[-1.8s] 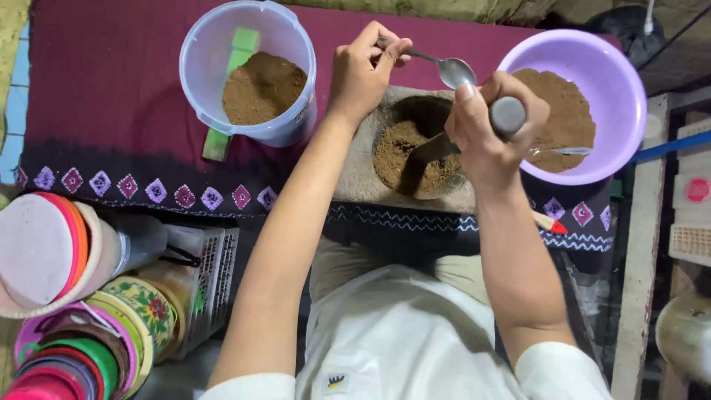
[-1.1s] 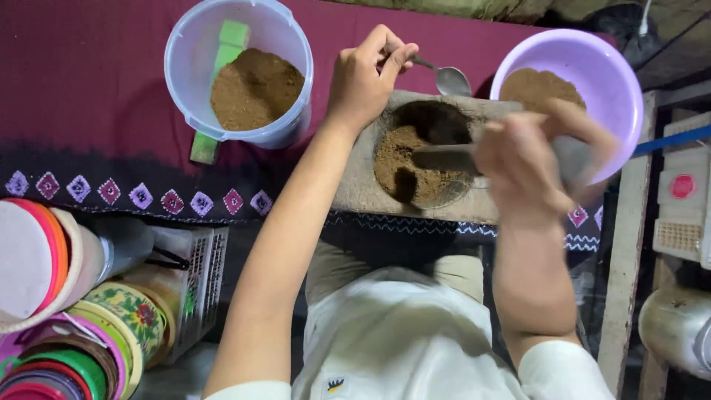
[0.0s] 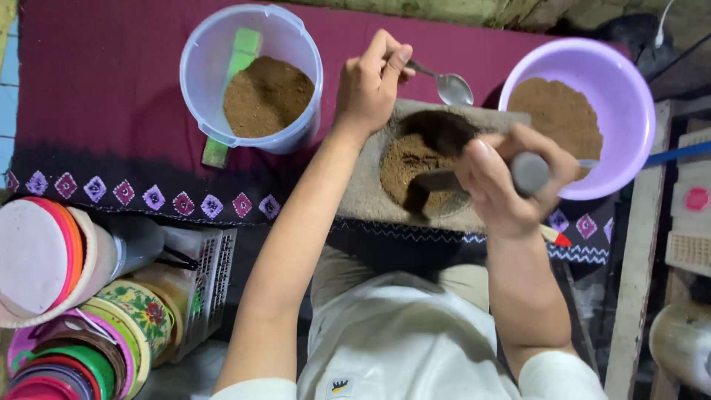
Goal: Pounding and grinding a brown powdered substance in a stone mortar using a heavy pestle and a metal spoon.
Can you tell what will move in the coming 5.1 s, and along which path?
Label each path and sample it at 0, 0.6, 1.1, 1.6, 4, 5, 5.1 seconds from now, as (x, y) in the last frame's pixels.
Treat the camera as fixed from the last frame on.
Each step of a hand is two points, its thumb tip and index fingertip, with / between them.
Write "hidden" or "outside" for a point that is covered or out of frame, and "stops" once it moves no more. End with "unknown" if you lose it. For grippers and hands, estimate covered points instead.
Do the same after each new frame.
heavy dark grey pestle: (453, 179) (464, 194) (464, 190) (465, 184) (460, 177) (471, 177) (468, 172)
metal spoon: (433, 76) (433, 77) (434, 79) (439, 68) (384, 139) stops
left hand: (405, 49)/(404, 61) (406, 48)/(404, 62) (407, 48)/(404, 61) (412, 52)/(406, 55) (363, 133)/(351, 138) (380, 142)/(364, 157) (380, 141)/(364, 157)
right hand: (488, 143)/(516, 185) (533, 191)/(567, 189) (527, 166)/(550, 187) (508, 150)/(535, 193) (485, 127)/(509, 160) (502, 135)/(519, 174) (505, 133)/(524, 173)

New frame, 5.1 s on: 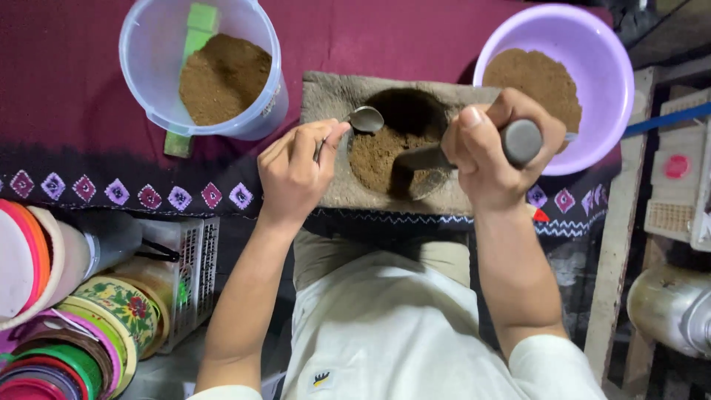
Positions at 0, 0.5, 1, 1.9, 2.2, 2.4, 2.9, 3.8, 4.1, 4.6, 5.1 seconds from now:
heavy dark grey pestle: (438, 156) (397, 143) (397, 154) (543, 189) (534, 193) (543, 190) (436, 155) (402, 153) (470, 168) (512, 175) (547, 189)
metal spoon: (349, 120) (345, 119) (346, 120) (376, 143) (392, 151) (383, 150) (349, 117) (343, 127) (343, 125) (352, 189) (393, 155)
left hand: (348, 124)/(331, 142) (344, 123)/(325, 146) (344, 132)/(327, 138) (387, 159)/(376, 184) (397, 168)/(379, 188) (385, 174)/(366, 193) (339, 124)/(323, 148) (326, 131)/(316, 145) (329, 131)/(318, 150) (329, 178)/(325, 180) (366, 167)/(361, 173)
right hand: (474, 112)/(495, 155) (419, 89)/(438, 133) (417, 111)/(453, 147) (601, 195)/(634, 223) (582, 197)/(621, 222) (597, 194)/(660, 206) (490, 116)/(500, 151) (410, 91)/(443, 127) (516, 144)/(566, 144) (612, 198)/(628, 181) (657, 203)/(631, 235)

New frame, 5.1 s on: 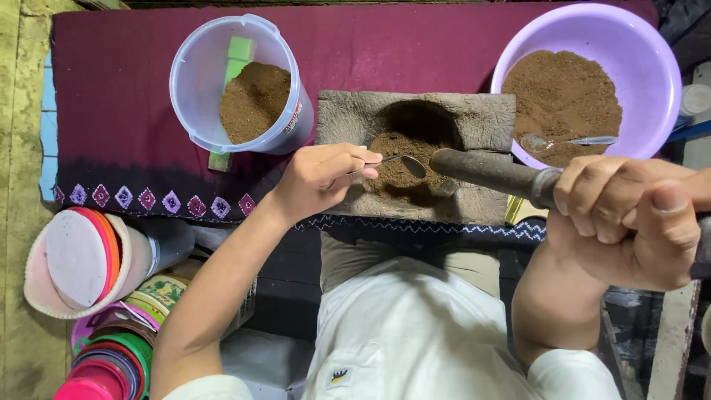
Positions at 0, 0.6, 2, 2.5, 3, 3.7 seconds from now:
heavy dark grey pestle: (540, 187) (560, 209) (564, 249) (522, 232) (533, 221) (540, 217)
metal spoon: (393, 159) (398, 155) (382, 166) (350, 169) (374, 160) (402, 149)
left hand: (367, 171)/(364, 176) (387, 178)/(381, 177) (351, 175)/(364, 186) (352, 178)/(343, 206) (379, 159)/(400, 166) (392, 160)/(385, 165)
right hand: (649, 197)/(632, 233) (694, 238)/(652, 276) (710, 322)/(646, 332) (614, 268)/(616, 290) (601, 251)/(596, 274) (611, 247)/(604, 278)

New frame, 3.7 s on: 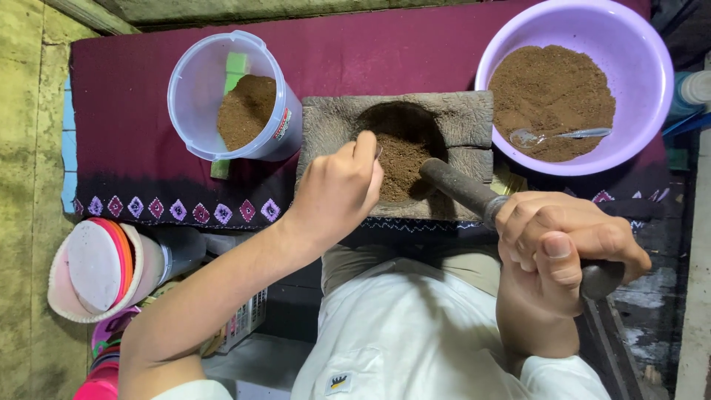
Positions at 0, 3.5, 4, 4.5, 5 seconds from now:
heavy dark grey pestle: (492, 208) (359, 159) (359, 162) (390, 150) (377, 172)
metal spoon: (378, 150) (338, 109) stops
left hand: (370, 161)/(361, 166) (342, 71)/(347, 83) (344, 72)/(348, 83) (345, 75)/(348, 88) (345, 78)/(348, 90)
right hand: (551, 233)/(557, 265) (406, 116)/(412, 137) (383, 114)/(416, 154) (403, 97)/(426, 123) (389, 135)/(420, 165)

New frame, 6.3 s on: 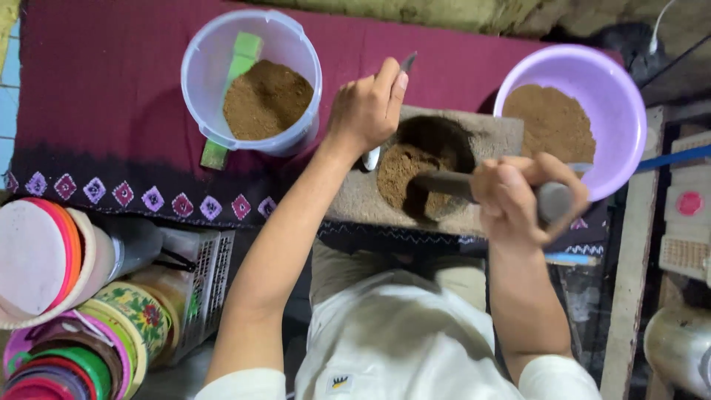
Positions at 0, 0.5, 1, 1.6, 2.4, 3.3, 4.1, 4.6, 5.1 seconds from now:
heavy dark grey pestle: (467, 186) (439, 151) (432, 169) (455, 170) (516, 201) (452, 191) (485, 214) (464, 213) (433, 193)
metal spoon: (389, 113) (386, 110) (390, 120) (388, 118) (386, 119) stops
right hand: (520, 179)/(530, 179) (465, 121)/(488, 155) (457, 145)/(484, 175) (487, 154)/(508, 177) (625, 239)/(664, 246) (473, 160)/(501, 192) (562, 229)/(569, 253) (553, 215)/(567, 223) (460, 171)/(488, 189)

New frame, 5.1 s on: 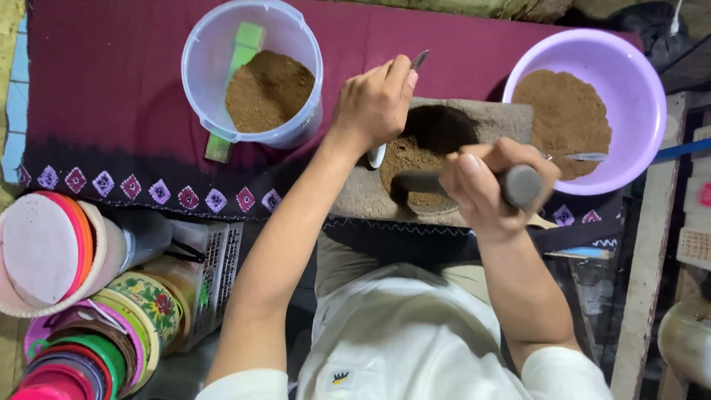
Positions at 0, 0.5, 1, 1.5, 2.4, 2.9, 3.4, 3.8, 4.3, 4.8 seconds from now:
heavy dark grey pestle: (438, 182) (422, 177) (426, 169) (448, 167) (462, 167) (457, 155) (454, 162) (498, 191) (513, 204) (519, 207)
metal spoon: (394, 112) (395, 115) (392, 114) (395, 114) (394, 116) (397, 116) (397, 114) (412, 137) (411, 162) (416, 160)
left hand: (409, 78)/(407, 89) (409, 80)/(403, 91) (409, 80)/(405, 89) (410, 78)/(407, 88) (408, 78)/(405, 87) (408, 80)/(404, 89) (408, 81)/(402, 92) (419, 126)/(417, 121) (409, 174)/(411, 177) (402, 175)/(410, 174)
right hand: (466, 159)/(495, 177) (440, 157)/(473, 186) (448, 145)/(476, 177) (555, 177)/(554, 190) (548, 186)/(553, 182) (494, 112)/(515, 133) (476, 131)/(505, 160) (540, 186)/(543, 211) (566, 219)/(542, 246) (572, 228)/(548, 252)

